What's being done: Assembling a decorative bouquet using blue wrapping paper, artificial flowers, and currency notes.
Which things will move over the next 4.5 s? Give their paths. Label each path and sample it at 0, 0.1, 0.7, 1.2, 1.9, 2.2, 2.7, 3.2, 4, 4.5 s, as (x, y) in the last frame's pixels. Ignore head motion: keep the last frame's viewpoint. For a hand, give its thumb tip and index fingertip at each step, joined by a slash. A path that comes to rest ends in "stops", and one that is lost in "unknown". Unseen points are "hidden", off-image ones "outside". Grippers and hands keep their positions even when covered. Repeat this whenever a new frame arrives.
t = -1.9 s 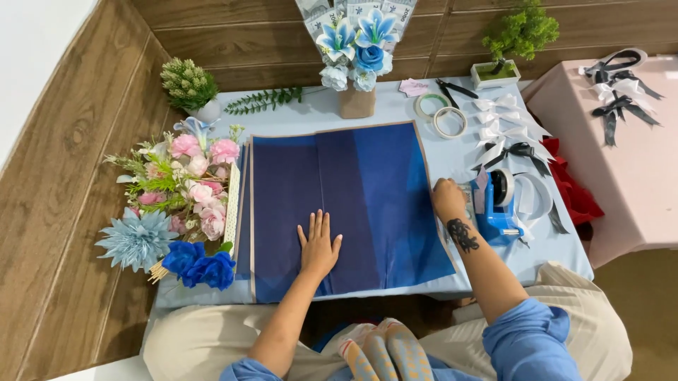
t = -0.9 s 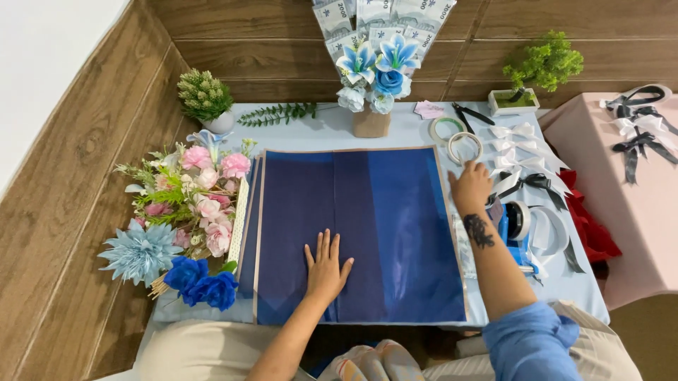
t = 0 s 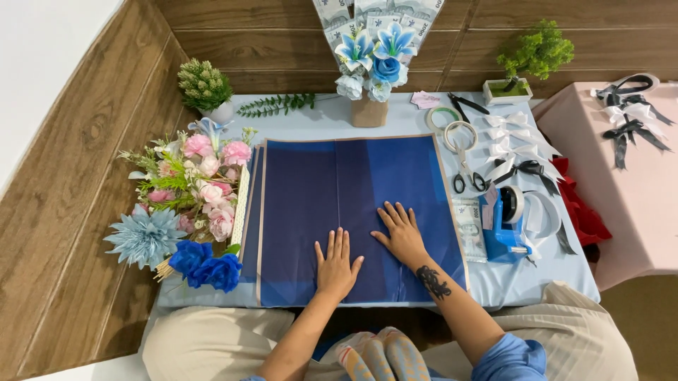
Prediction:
left hand: (362, 257)/(347, 234) (358, 255)/(347, 233) (348, 257)/(341, 236) (343, 279)/(343, 262) (348, 289)/(342, 262) stops
right hand: (372, 233)/(378, 209) (372, 232)/(379, 209) (373, 232)/(380, 208) (372, 232)/(379, 208) (373, 231)/(379, 207) (416, 221)/(421, 205) (527, 247)/(522, 244) (528, 243)/(521, 243) (525, 252)/(527, 257) (523, 254)/(527, 259)

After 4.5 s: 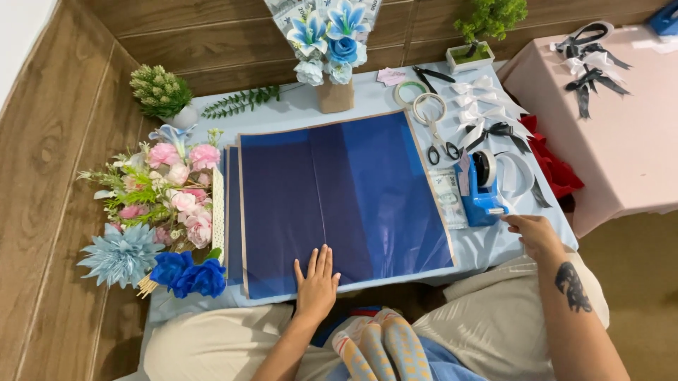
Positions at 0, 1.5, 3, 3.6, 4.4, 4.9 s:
left hand: (339, 274)/(330, 249) (340, 275)/(329, 250) (342, 275)/(331, 249) (340, 274)/(332, 262) stops
right hand: (502, 215)/(507, 220) (320, 176)/(320, 178) (363, 165)/(372, 154) (509, 205)/(504, 204) (503, 210)/(505, 214) (507, 215)/(512, 218)

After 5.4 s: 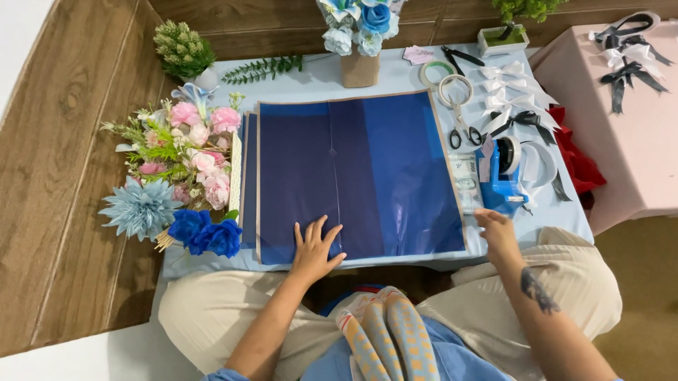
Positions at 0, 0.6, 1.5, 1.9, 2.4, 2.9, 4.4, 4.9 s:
blue wrapping paper with gold border: (355, 176) (355, 176) (356, 176) (355, 176) (345, 173) stops
left hand: (343, 255)/(340, 227) (342, 263)/(341, 227) (342, 263)/(340, 228) (341, 264)/(339, 229) (314, 248)/(296, 218) (258, 252)/(248, 247) (343, 214)/(333, 194) (336, 206)/(327, 190)
right hand: (475, 214)/(475, 213) (354, 245)/(347, 246) (351, 251)/(342, 249) (340, 256)/(345, 236) (376, 225)/(389, 213) (447, 225)/(457, 227) (367, 203)/(376, 206) (366, 210)/(373, 191)

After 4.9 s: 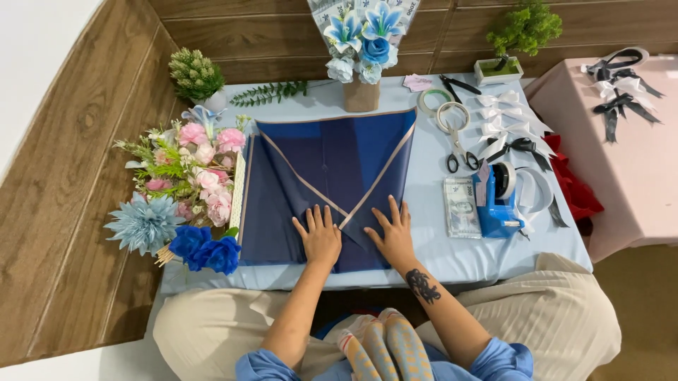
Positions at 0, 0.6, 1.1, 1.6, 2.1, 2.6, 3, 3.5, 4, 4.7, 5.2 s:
blue wrapping paper with gold border: (343, 188) (338, 189) (363, 203) (358, 200) stops
left hand: (335, 225)/(327, 209) (337, 212)/(320, 208) (352, 252)/(350, 230) (347, 237)/(339, 227) (318, 250)/(330, 244) (337, 244)/(337, 242) (343, 244)/(349, 225) (358, 238)/(333, 222) (371, 243)/(332, 219) (351, 249)/(337, 227) (356, 249)/(360, 237)
right hand: (364, 230)/(372, 210) (378, 210)/(380, 195) (401, 232)/(404, 215) (387, 238)/(394, 224) (417, 242)/(405, 238) (398, 235)/(396, 231) (386, 238)/(379, 222) (381, 233)/(382, 214) (379, 232)/(383, 211) (376, 233)/(383, 212) (386, 228)/(394, 212)

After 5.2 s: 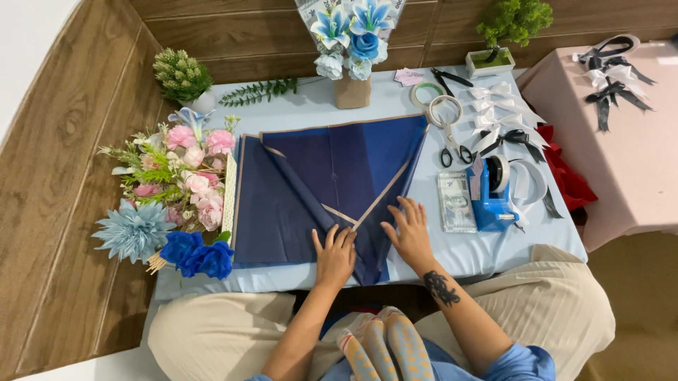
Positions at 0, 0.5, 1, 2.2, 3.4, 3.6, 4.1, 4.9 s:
left hand: (353, 246)/(356, 233) (366, 242)/(354, 236) (364, 252)/(356, 233) (350, 240)/(351, 218) (363, 222)/(336, 209) (362, 231)/(337, 210) (356, 231)/(351, 220) (372, 248)/(361, 229)
right hand: (382, 224)/(390, 208) (507, 200)/(513, 204) (510, 210)/(511, 208) (510, 225)/(514, 227) (375, 238)/(378, 205) stops

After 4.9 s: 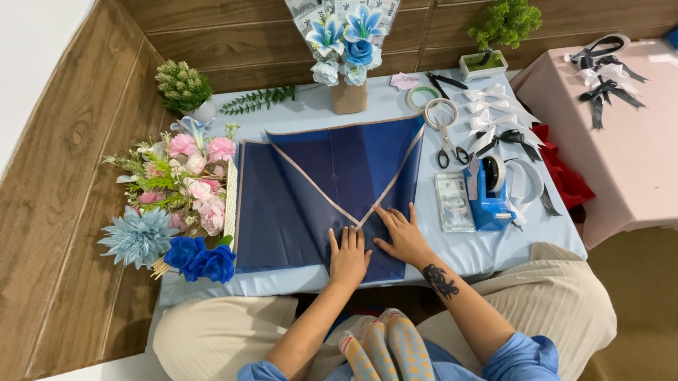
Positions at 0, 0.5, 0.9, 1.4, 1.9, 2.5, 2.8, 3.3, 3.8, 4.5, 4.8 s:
left hand: (371, 250)/(360, 232) (372, 251)/(361, 233) (372, 252)/(370, 234) (371, 252)/(370, 233) (372, 253)/(370, 235) (373, 253)/(370, 234) (348, 248)/(330, 224) (334, 255)/(307, 235) (353, 244)/(335, 231) (330, 245)/(345, 229) (334, 247)/(337, 238)
right hand: (375, 241)/(376, 206) (374, 217)/(373, 207) (360, 218)/(358, 219) (358, 219)/(356, 220) (358, 223)/(357, 220) (363, 225)/(375, 202) (388, 220)/(419, 198) (398, 244)/(420, 223) (376, 241)/(386, 226) (391, 238)/(384, 232) (390, 236)/(386, 232)

